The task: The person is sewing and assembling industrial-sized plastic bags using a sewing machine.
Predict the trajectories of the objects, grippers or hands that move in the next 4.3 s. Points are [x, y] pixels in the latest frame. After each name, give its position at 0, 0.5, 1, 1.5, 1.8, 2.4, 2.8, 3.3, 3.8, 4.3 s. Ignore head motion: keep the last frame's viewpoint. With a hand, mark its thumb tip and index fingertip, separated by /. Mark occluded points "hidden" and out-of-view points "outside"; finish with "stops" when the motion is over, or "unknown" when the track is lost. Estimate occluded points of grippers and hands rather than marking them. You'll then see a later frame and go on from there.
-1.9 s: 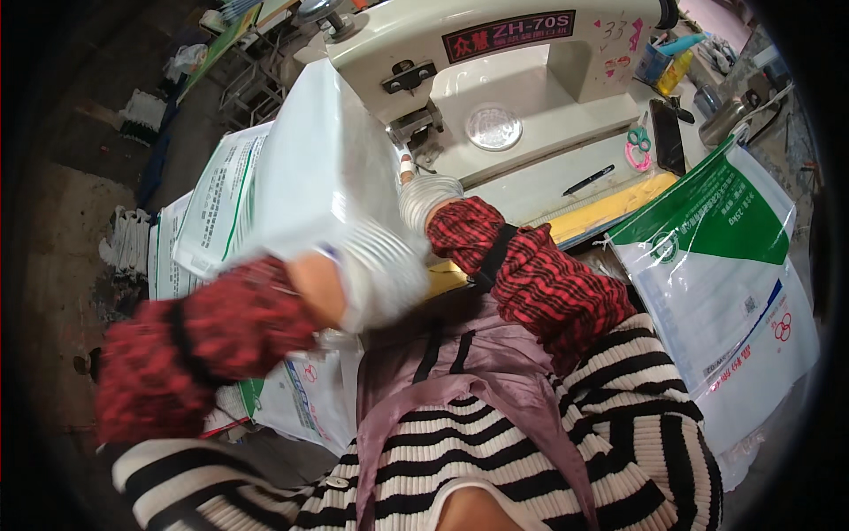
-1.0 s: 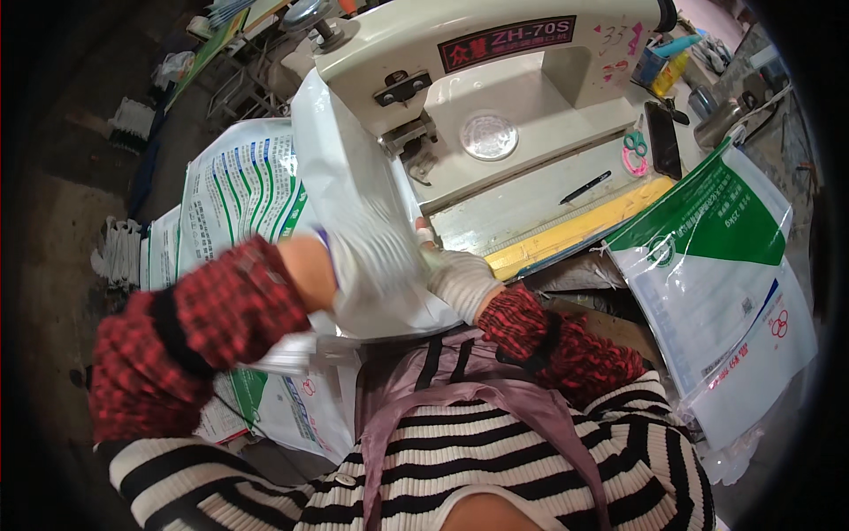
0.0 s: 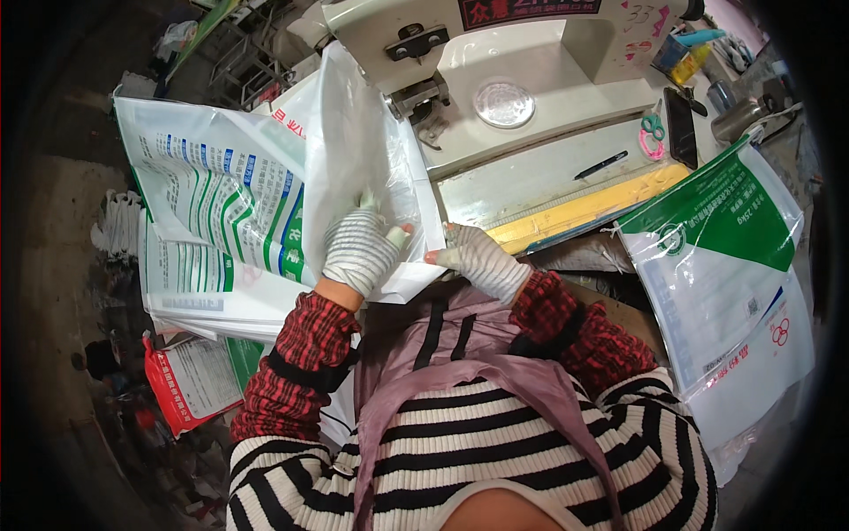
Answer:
white and green printed plastic bag: [272, 192] [271, 187] [262, 170] [227, 206] [170, 304] [183, 281] [200, 315] [234, 326] [241, 335] [260, 345]
left hand: [396, 233]/[382, 228] [445, 239]/[436, 220] [444, 236]/[440, 232] [411, 187]/[408, 182] [440, 265]/[434, 242] [246, 241]/[257, 241] [227, 290]/[236, 271] [261, 348]/[276, 323] [316, 390]/[325, 380] [331, 412]/[344, 405]
right hand: [428, 257]/[421, 246] [435, 200]/[429, 204] [429, 202]/[448, 201] [368, 239]/[370, 213] [348, 232]/[348, 220] [328, 182]/[329, 180] [351, 313]/[346, 297] [350, 410]/[326, 392] [325, 279]/[329, 253] [398, 251]/[402, 228]

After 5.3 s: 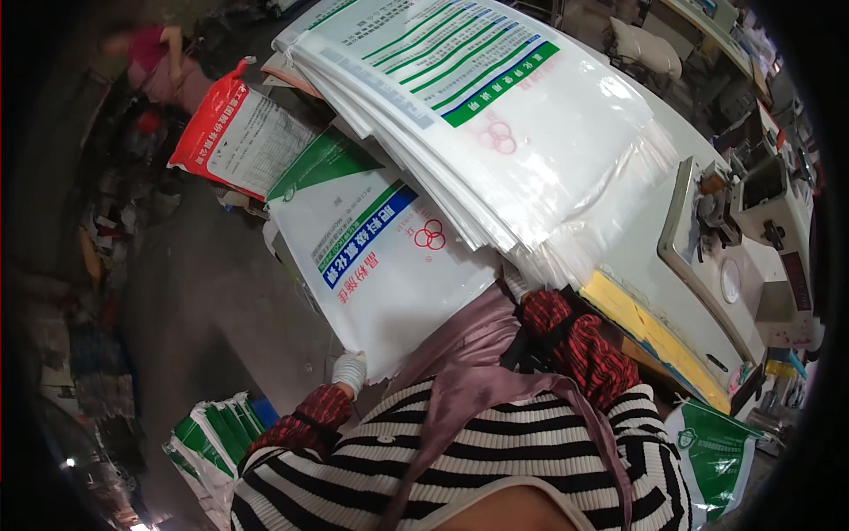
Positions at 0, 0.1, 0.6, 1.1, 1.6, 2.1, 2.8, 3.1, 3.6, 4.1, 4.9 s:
white and green printed plastic bag: [371, 252] [377, 248] [436, 195] stops
white and green printed plastic bag: [478, 93] [478, 93] [478, 93] [482, 85] [460, 80] [486, 125] [479, 124] [478, 126] [443, 155] [440, 160] [486, 151]
left hand: [360, 351]/[355, 361] [368, 352]/[355, 357] [595, 189]/[592, 170] [573, 167]/[568, 169] [522, 107]/[516, 115] [511, 185]/[497, 183] [440, 184]/[441, 184] [422, 249]/[428, 237] [496, 257]/[492, 232] [371, 253]/[359, 222] [436, 10]/[443, 12]
right hand: [492, 251]/[489, 254] [498, 259]/[498, 260] [531, 289]/[526, 283] [594, 174]/[593, 174] [599, 204]/[598, 213] [601, 192]/[602, 184] [575, 202]/[577, 202] [627, 152]/[628, 146] [577, 226]/[571, 224] [585, 258]/[575, 247] [582, 275]/[584, 267]

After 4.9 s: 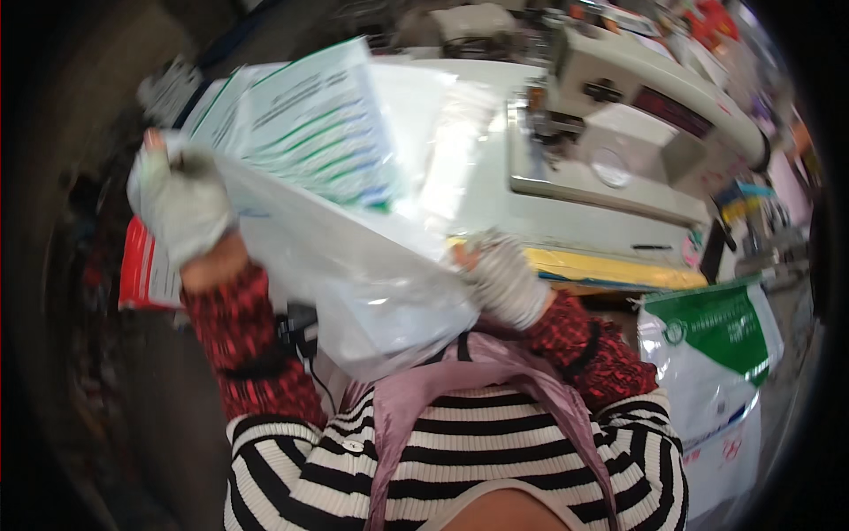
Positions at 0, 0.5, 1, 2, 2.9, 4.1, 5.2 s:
white and green printed plastic bag: [325, 199] [386, 184] [434, 85] [418, 97] [459, 74] [445, 87] [416, 133]
left hand: [185, 126]/[199, 120] [501, 125]/[494, 132] [481, 127]/[475, 129] [491, 218]/[490, 206] [535, 191]/[527, 194] [528, 210]/[520, 200] [503, 207]/[502, 197]
right hand: [462, 266]/[460, 257] [542, 348]/[548, 313] [523, 200]/[520, 166] [504, 187]/[512, 165] [513, 186]/[526, 153] [515, 207]/[527, 177] [506, 245]/[502, 236]

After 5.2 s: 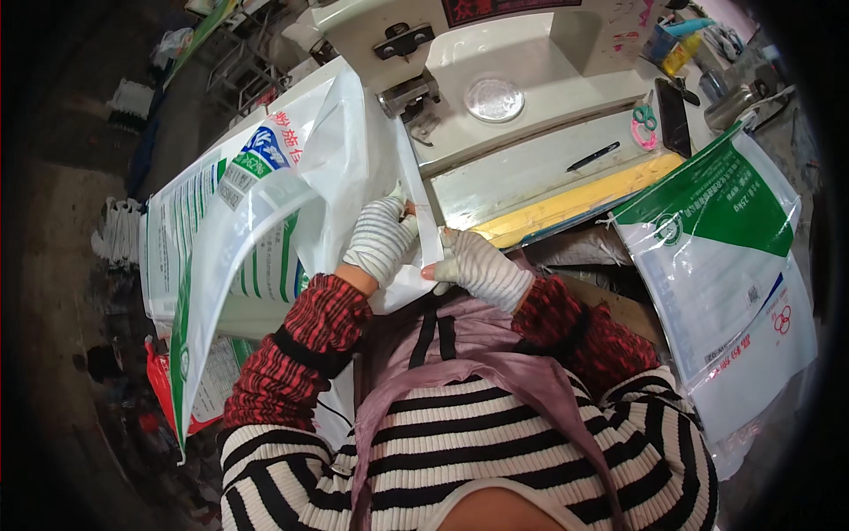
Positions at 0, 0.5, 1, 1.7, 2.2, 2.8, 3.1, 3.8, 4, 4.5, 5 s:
white and green printed plastic bag: [285, 212] [292, 213] [241, 196] [138, 361] [219, 294] [252, 330] [271, 353] [256, 356] [254, 356] [256, 378] [292, 428]
left hand: [414, 222]/[409, 209] [460, 295]/[444, 276] [424, 223]/[420, 221] [337, 286]/[349, 274] [187, 332]/[195, 317] [318, 385]/[322, 372] [325, 413]/[332, 402] [351, 417]/[367, 412] [359, 411]/[375, 419] [362, 420]/[368, 420] [391, 463]/[388, 468]
right hand: [428, 271]/[424, 256] [428, 229]/[431, 229] [420, 203]/[431, 202] [350, 196]/[340, 182] [366, 369]/[362, 358] [358, 345]/[345, 333] [383, 241]/[391, 225] [393, 260]/[376, 247] [404, 260]/[393, 256] [405, 273]/[413, 243] [342, 359]/[345, 353]

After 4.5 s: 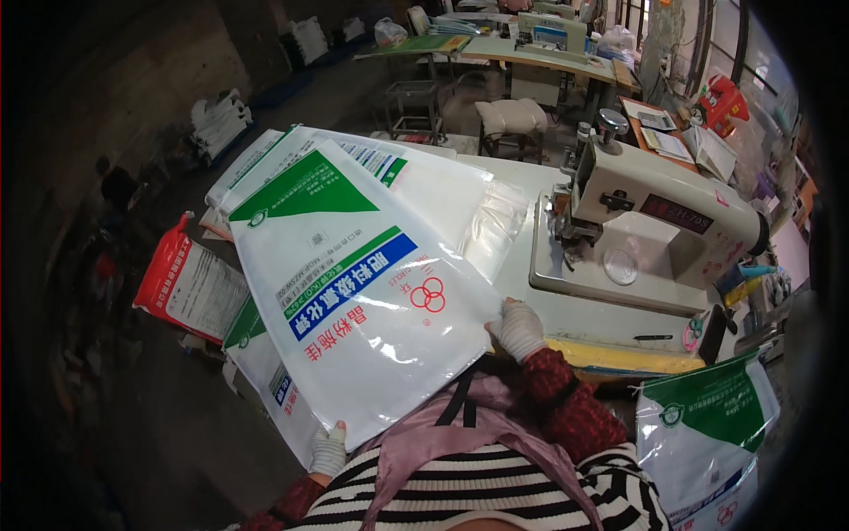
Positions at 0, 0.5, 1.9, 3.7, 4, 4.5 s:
white and green printed plastic bag: [352, 292] [272, 376] [305, 305] stops
white and green printed plastic bag: [411, 179] [411, 179] [380, 201] [363, 204] [388, 233] [385, 241]
left hand: [339, 421]/[337, 427] [305, 483]/[294, 486] [469, 259]/[460, 251] [393, 222]/[397, 237] [369, 285]/[362, 287] [321, 283]/[324, 286]
right hand: [487, 324]/[503, 309] [369, 359]/[372, 359] [492, 249]/[492, 250] [475, 288]/[478, 289] [471, 270]/[468, 269] [496, 264]/[505, 260]

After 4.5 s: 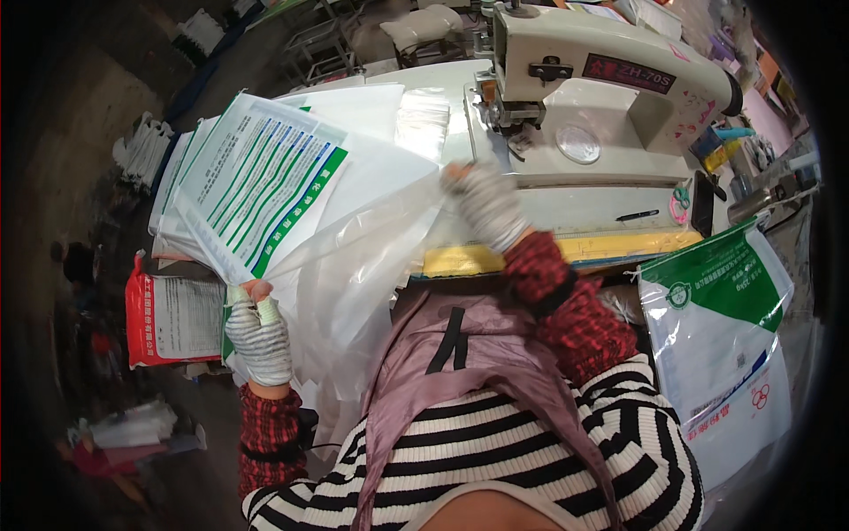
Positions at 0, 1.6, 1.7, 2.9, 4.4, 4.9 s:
white and green printed plastic bag: [305, 219] [276, 275] [276, 275] [364, 201] [395, 110] [400, 114]
left hand: [258, 292]/[264, 292] [233, 369]/[216, 357] [227, 368]/[215, 356] [459, 123]/[452, 127] [477, 192]/[480, 197] [462, 206]/[457, 199]
right hand: [439, 195]/[450, 187] [456, 262]/[437, 259] [458, 263]/[438, 261] [544, 327]/[548, 285] [479, 203]/[482, 170] [488, 203]/[484, 184]

